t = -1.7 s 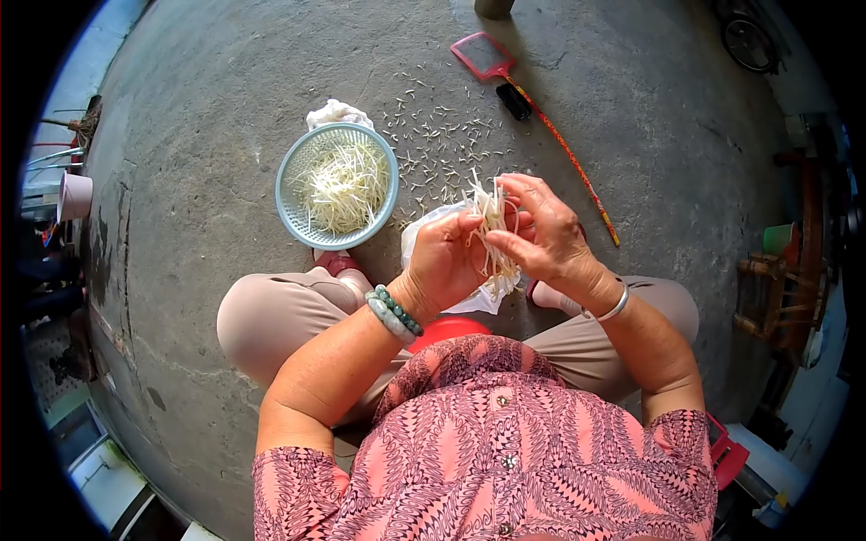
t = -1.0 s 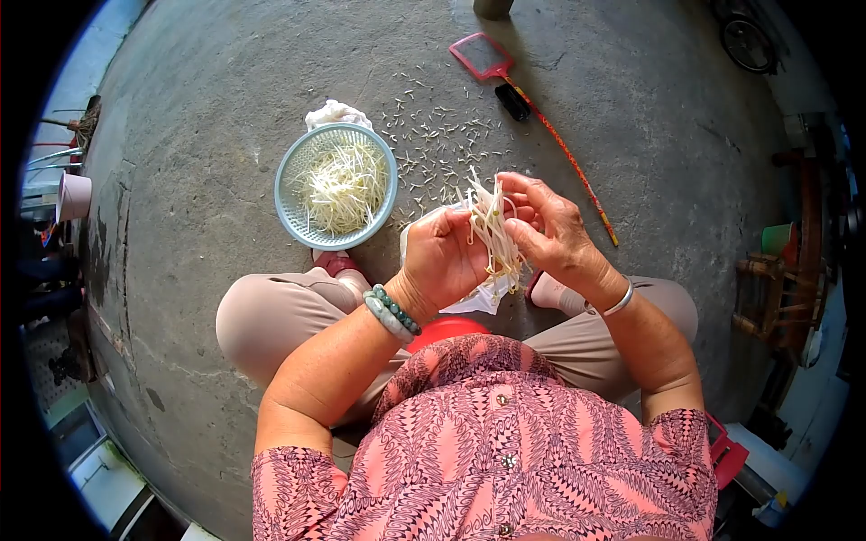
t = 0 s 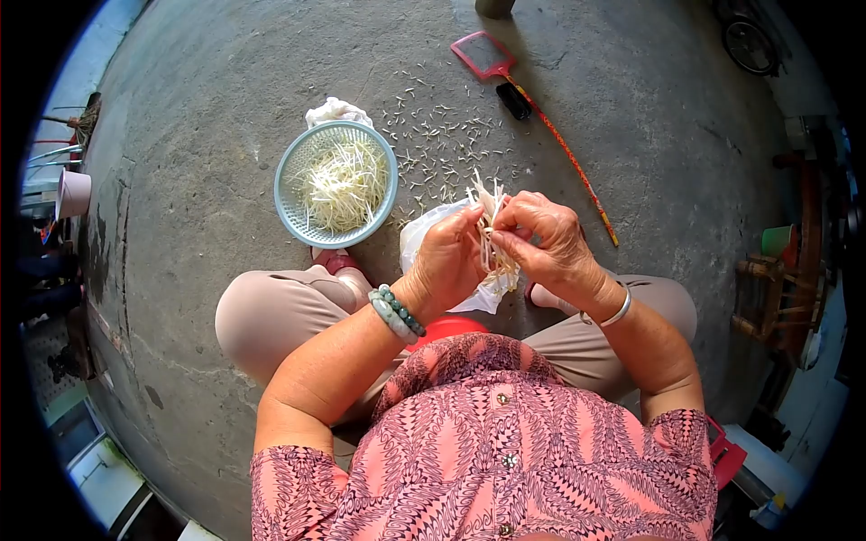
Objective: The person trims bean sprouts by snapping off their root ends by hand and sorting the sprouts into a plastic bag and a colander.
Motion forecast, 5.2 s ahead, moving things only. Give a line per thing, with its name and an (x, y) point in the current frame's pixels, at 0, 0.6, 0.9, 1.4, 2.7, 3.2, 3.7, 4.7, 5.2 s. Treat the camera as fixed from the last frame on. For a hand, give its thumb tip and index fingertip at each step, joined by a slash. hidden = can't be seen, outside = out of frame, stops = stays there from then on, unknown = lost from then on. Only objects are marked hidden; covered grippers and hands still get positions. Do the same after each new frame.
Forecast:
bunch of bean sprouts: (490, 230) (501, 243) (496, 239) (470, 236) (474, 237) (481, 234) (490, 235) stops
left hand: (475, 205)/(510, 207) (495, 219)/(512, 219) (493, 209)/(507, 216) (466, 201)/(479, 205) (475, 205)/(487, 211) (491, 211)/(500, 223) (503, 217)/(512, 231) (509, 230)/(512, 243) (515, 234)/(506, 248)
right hand: (498, 235)/(504, 231) (515, 212)/(515, 216) (513, 221)/(513, 223) (532, 229)/(531, 229) (566, 182)/(555, 191) (516, 212)/(514, 219) (525, 205)/(518, 211) (529, 203)/(526, 208) (533, 212)/(534, 206)

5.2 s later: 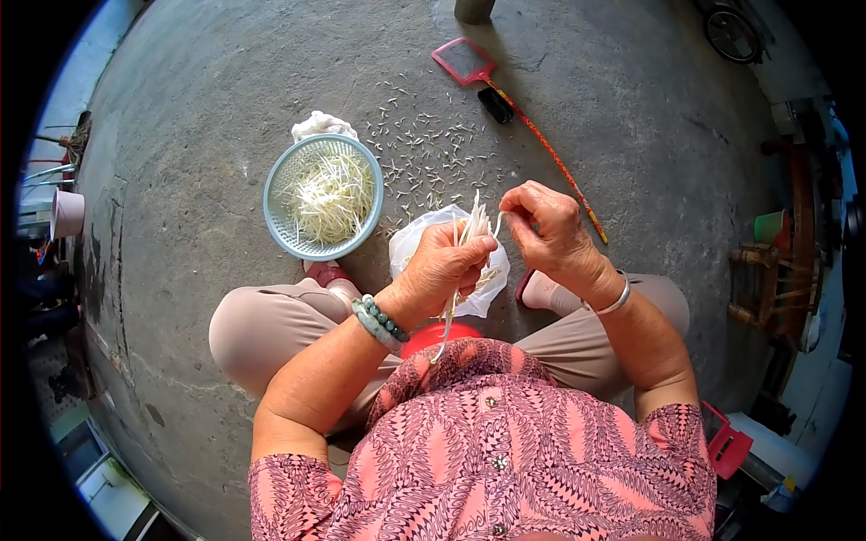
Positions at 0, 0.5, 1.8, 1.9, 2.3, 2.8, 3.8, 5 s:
bunch of bean sprouts: (470, 239) (450, 235) (407, 221) (408, 219) (421, 220) (433, 225) (457, 244) (459, 245)
single bean sprout: hidden hidden (468, 243) (470, 241) (469, 187) (456, 219) hidden hidden
left hand: (494, 237)/(487, 251) (466, 219)/(478, 230) (404, 191)/(415, 180) (405, 191)/(415, 180) (427, 203)/(435, 192) (450, 210)/(452, 205) (483, 241)/(483, 237) (479, 237)/(491, 239)
right hand: (511, 214)/(512, 209) (525, 179)/(527, 158) (496, 263)/(501, 277) (502, 262)/(507, 275) (501, 234)/(497, 248) (468, 262)/(471, 262) (517, 197)/(523, 204) (528, 179)/(530, 170)

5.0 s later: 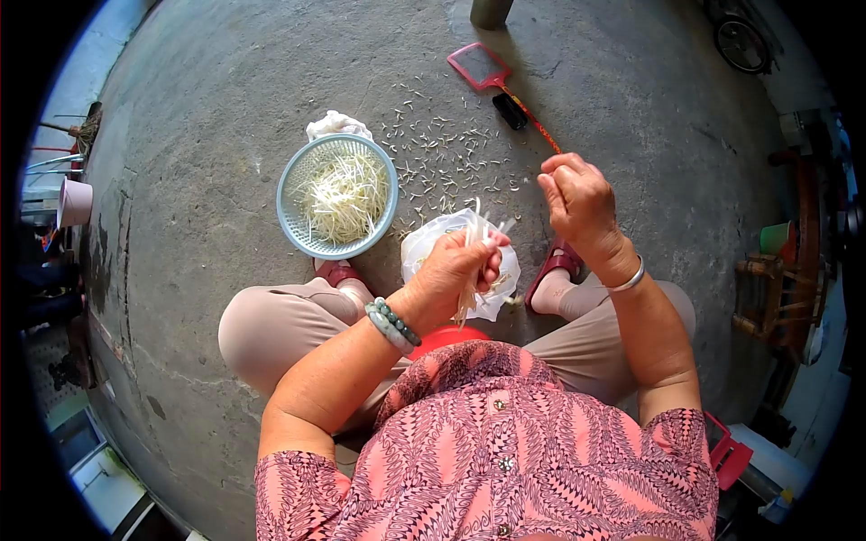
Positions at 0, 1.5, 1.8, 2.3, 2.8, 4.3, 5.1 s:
bunch of bean sprouts: (476, 248) (485, 237) (484, 236) (481, 235) (492, 237) (429, 223) hidden
left hand: (497, 241)/(508, 243) (452, 214)/(482, 215) (453, 215)/(472, 220) (450, 215)/(464, 223) (469, 227)/(499, 218) (425, 212)/(438, 212) (460, 275)/(460, 275)
right hand: (545, 185)/(547, 176) (492, 228)/(482, 201) (492, 226)/(479, 205) (494, 221)/(484, 200) (486, 236)/(483, 205) (479, 234)/(478, 187) (580, 224)/(575, 193)

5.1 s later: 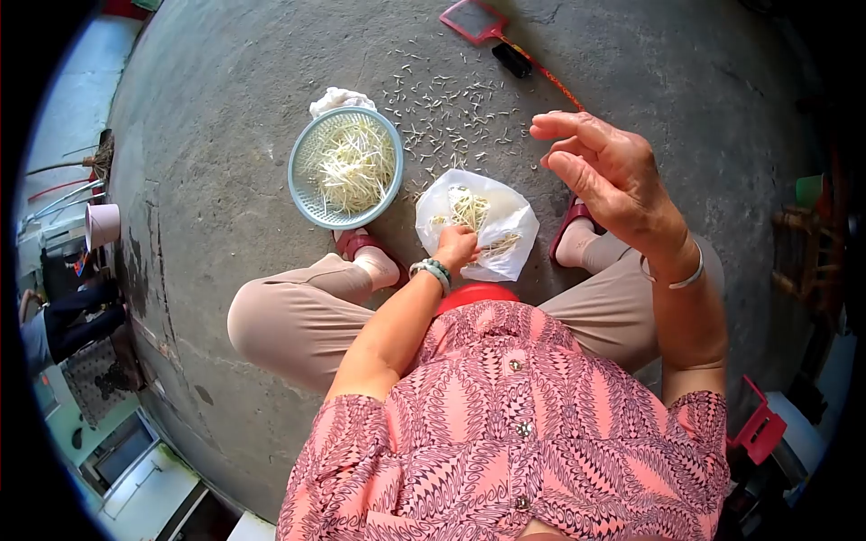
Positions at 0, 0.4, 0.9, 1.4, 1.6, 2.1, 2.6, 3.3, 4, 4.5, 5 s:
left hand: (474, 232)/(474, 231) (452, 213)/(445, 199) (456, 217)/(451, 215) (461, 222)/(458, 217) (464, 222)/(461, 214) (458, 229)/(457, 218) (458, 236)/(443, 215) (456, 233)/(453, 224) (453, 239)/(452, 235) (459, 248)/(456, 241) (478, 230)/(478, 230)
right hand: (553, 159)/(544, 125) (565, 174)/(552, 136) (554, 172)/(544, 129) (548, 173)/(536, 132) (546, 167)/(537, 129) (541, 171)/(531, 139) (531, 180)/(525, 152) (518, 176)/(512, 151) (522, 190)/(514, 163) (523, 187)/(517, 166) (522, 183)/(521, 165)

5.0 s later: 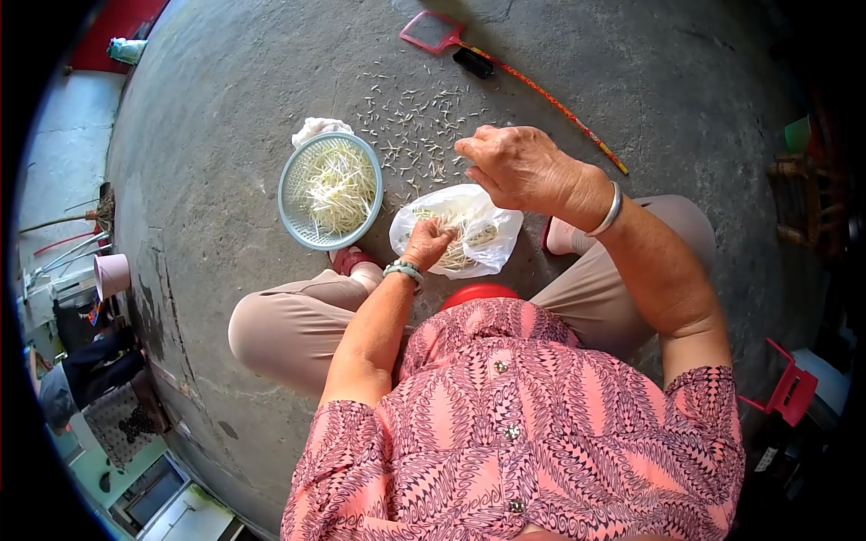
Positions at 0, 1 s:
bunch of bean sprouts: (436, 227) (411, 214)
left hand: (458, 229)/(458, 230) (403, 198)/(426, 201)

